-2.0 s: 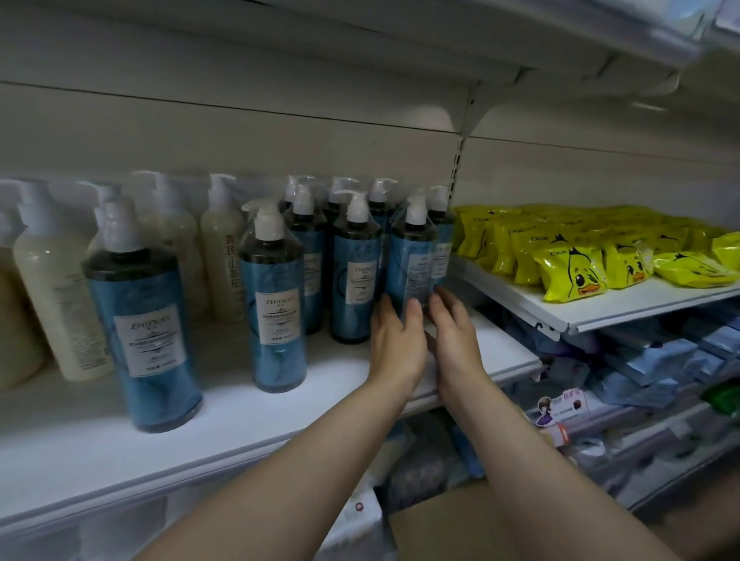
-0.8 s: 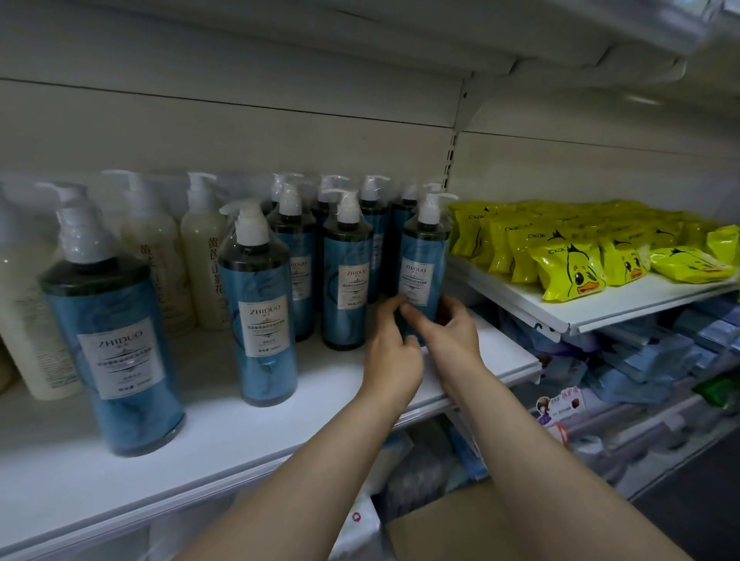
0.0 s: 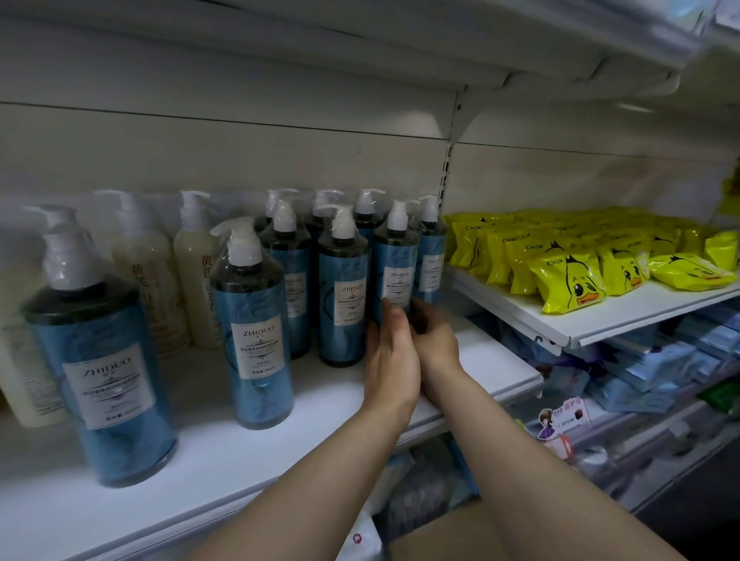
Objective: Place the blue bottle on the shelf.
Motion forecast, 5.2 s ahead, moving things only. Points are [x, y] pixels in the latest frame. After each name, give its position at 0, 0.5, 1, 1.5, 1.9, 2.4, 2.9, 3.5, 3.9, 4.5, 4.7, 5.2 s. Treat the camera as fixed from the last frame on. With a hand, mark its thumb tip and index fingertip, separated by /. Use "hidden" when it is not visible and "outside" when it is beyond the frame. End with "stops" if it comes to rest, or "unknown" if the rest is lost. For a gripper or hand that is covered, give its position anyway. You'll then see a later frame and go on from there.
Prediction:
blue pump bottle: [342, 290] [342, 290] [342, 290] [342, 290] [346, 285] [346, 281] [350, 271] stops
blue pump bottle: [253, 332] [253, 332] [253, 332] [253, 332] [253, 332] [253, 332] [253, 332] [253, 332] [253, 332] [306, 316] [346, 306] [427, 289]
left hand: [397, 302]/[389, 293] [399, 296]/[385, 288] [405, 295]/[390, 293] [400, 292]/[383, 288] [331, 322]/[325, 303] [330, 315]/[329, 305] [338, 300]/[334, 290] [339, 330]/[343, 319] [243, 385]/[213, 362] [306, 355]/[273, 322] [348, 344]/[321, 312] [425, 321]/[403, 294]
right hand: [388, 312]/[401, 298] [436, 301]/[453, 285] [434, 299]/[445, 286] [426, 301]/[440, 289] [403, 314]/[400, 298] [383, 317]/[358, 309] [384, 299]/[359, 290] [353, 300]/[347, 301] [298, 336]/[297, 313] [325, 331]/[326, 320] [353, 324]/[364, 311] [427, 316]/[442, 301]

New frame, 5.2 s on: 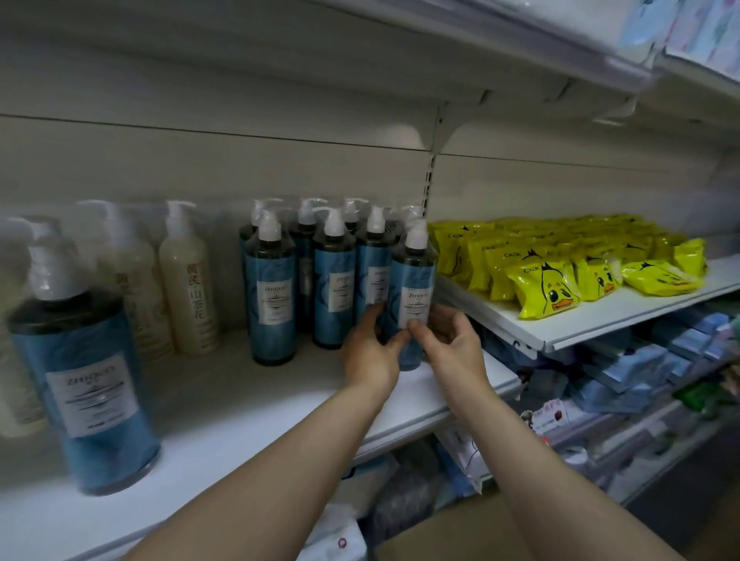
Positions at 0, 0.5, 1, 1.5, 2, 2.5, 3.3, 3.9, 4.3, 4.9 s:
blue pump bottle: [410, 296] [429, 289] stops
blue pump bottle: [271, 291] [271, 291] [271, 291] [271, 291] [272, 289] [288, 287] stops
blue pump bottle: [86, 382] [86, 382] [86, 382] [86, 382] [86, 382] [86, 382] [86, 382] [96, 376] [200, 345] [362, 308]
left hand: [408, 326]/[387, 301] [423, 321]/[404, 311] [422, 322]/[405, 312] [323, 321]/[289, 313] [284, 324]/[246, 303] [296, 322]/[260, 297] [294, 343]/[267, 337] [113, 402]/[46, 372] [203, 393]/[171, 349] [360, 347]/[334, 308]
right hand: [410, 322]/[425, 308] [426, 316]/[446, 300] [428, 316]/[448, 301] [355, 305]/[368, 295] [326, 319]/[351, 296] [325, 327]/[348, 301] [306, 335]/[322, 314] [159, 386]/[167, 360] [223, 383]/[225, 355] [381, 331]/[384, 317]

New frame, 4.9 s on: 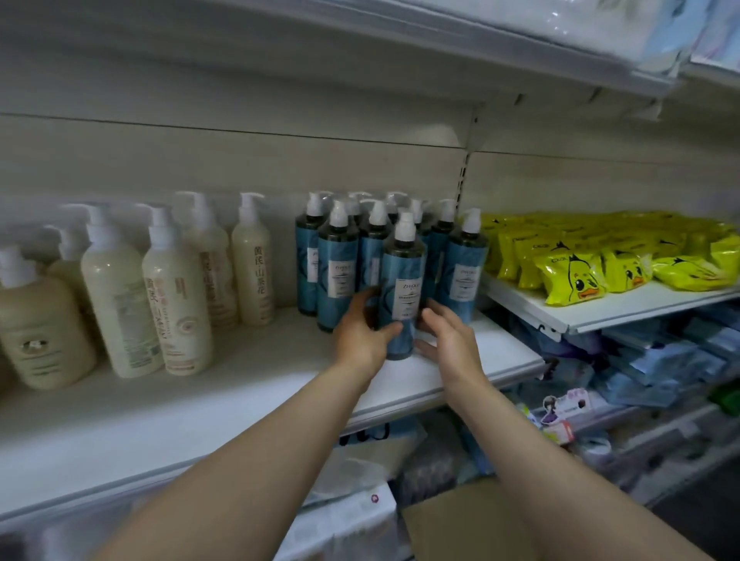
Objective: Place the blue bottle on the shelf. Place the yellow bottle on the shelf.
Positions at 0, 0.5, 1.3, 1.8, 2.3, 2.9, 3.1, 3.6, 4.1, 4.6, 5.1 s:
blue pump bottle: [401, 289] [422, 279] [433, 278] stops
tall cream pump bottle: [253, 265] [253, 265] [253, 265] [253, 265] [247, 256] [255, 250] [255, 250] [259, 250] [232, 248] stops
tall cream pump bottle: [178, 300] [178, 300] [178, 300] [178, 300] [178, 300] [178, 300] [178, 300] [178, 300] [170, 287] [181, 285] [244, 285]
left hand: [399, 322]/[376, 288] [421, 319]/[400, 293] [415, 322]/[390, 311] [268, 312]/[255, 308] [250, 284]/[240, 276] [248, 282]/[243, 273] [247, 283]/[244, 274] [247, 279]/[249, 273] [188, 310]/[218, 320] [164, 318]/[170, 309] [248, 326]/[229, 313]
right hand: [418, 309]/[420, 299] [458, 307]/[477, 285] [462, 313]/[480, 293] [321, 311]/[329, 298] [271, 283]/[272, 278] [279, 277]/[260, 275] [270, 275]/[265, 273] [276, 281]/[270, 281] [252, 283]/[248, 281] [186, 308]/[204, 293] [256, 322]/[270, 305]

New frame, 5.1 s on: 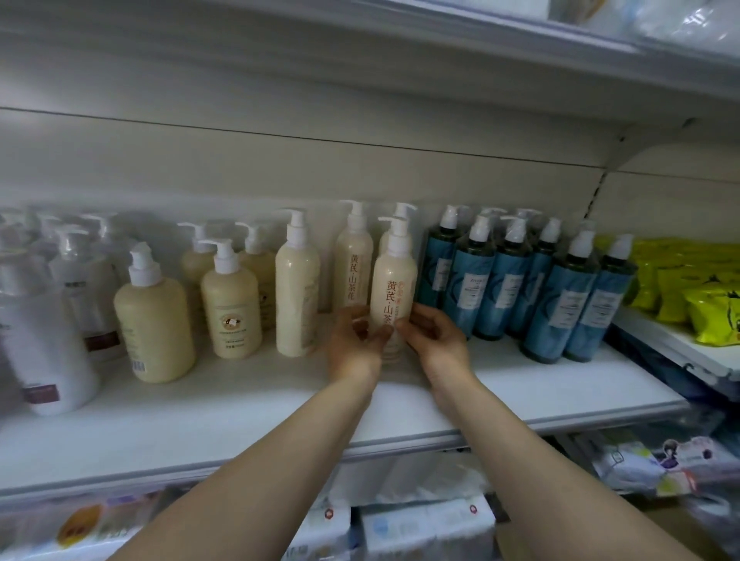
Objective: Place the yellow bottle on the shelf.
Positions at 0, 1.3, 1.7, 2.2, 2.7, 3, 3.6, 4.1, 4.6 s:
tall cream pump bottle: [392, 289] [409, 280] stops
tall cream pump bottle: [297, 289] [297, 289] [297, 289] [299, 281] [313, 287] [324, 292] [355, 291] [365, 283] [367, 279]
left hand: [389, 327]/[371, 313] [412, 317]/[388, 300] [393, 322]/[371, 314] [314, 309]/[280, 302] [304, 303]/[295, 293] [325, 328]/[306, 306] [351, 327]/[336, 305] [363, 318]/[346, 296] [367, 313]/[349, 293]
right hand: [398, 324]/[407, 309] [413, 313]/[419, 297] [426, 311]/[437, 307] [336, 306]/[328, 298] [323, 309]/[335, 299] [334, 316]/[342, 303] [364, 320]/[373, 310] [373, 314]/[382, 304] [379, 306]/[384, 307]

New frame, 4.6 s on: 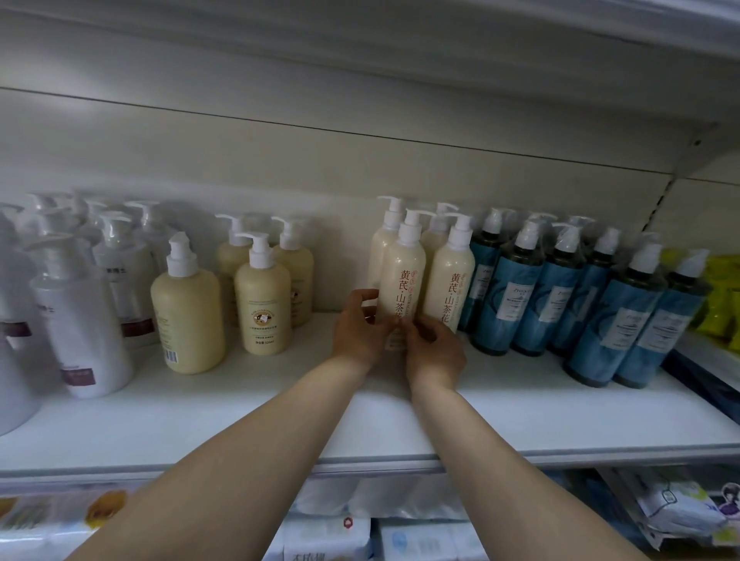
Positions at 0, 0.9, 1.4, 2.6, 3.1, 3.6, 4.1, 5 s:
yellow pump bottle: [264, 301] [264, 291] [267, 290] [292, 297] [322, 299] [330, 301] [338, 302] [344, 302]
yellow pump bottle: [294, 275] [294, 275] [294, 275] [282, 259] [307, 262] [315, 264] [324, 266] [329, 269]
left hand: [398, 318]/[380, 296] [275, 314]/[252, 299] [273, 315]/[254, 295] [256, 281]/[276, 284] [294, 275]/[306, 283] [305, 280]/[316, 283] [302, 279]/[336, 291] [342, 312]/[336, 296]
right hand: [411, 313]/[416, 313] [319, 304]/[321, 304] [283, 302]/[287, 290] [290, 309]/[293, 286] [310, 306]/[319, 287] [325, 310]/[329, 288] [325, 323]/[338, 290] [359, 335]/[369, 323]

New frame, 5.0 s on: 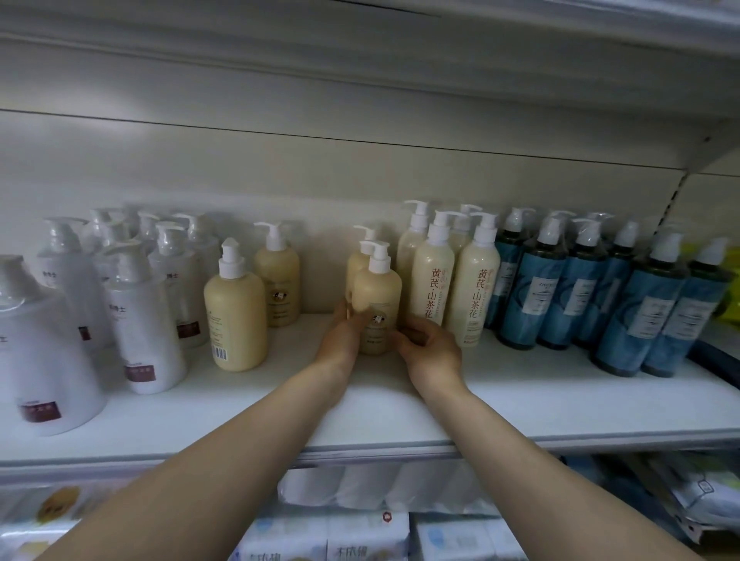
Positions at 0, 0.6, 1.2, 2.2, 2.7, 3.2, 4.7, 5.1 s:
yellow pump bottle: [236, 313] [236, 313] [236, 313] [282, 313] [281, 321] [295, 315] [410, 335] [416, 331]
left hand: [376, 311]/[367, 296] [382, 324]/[372, 314] [278, 325]/[268, 322] [265, 329]/[255, 325] [248, 335]/[259, 319] [252, 342]/[262, 317] [395, 353]/[381, 344] [267, 302]/[257, 299]
right hand: [392, 332]/[400, 321] [384, 335]/[395, 330] [349, 319]/[360, 319] [289, 328]/[300, 316] [273, 339]/[299, 314] [313, 331]/[319, 314] [425, 350]/[435, 336] [328, 285]/[328, 280]

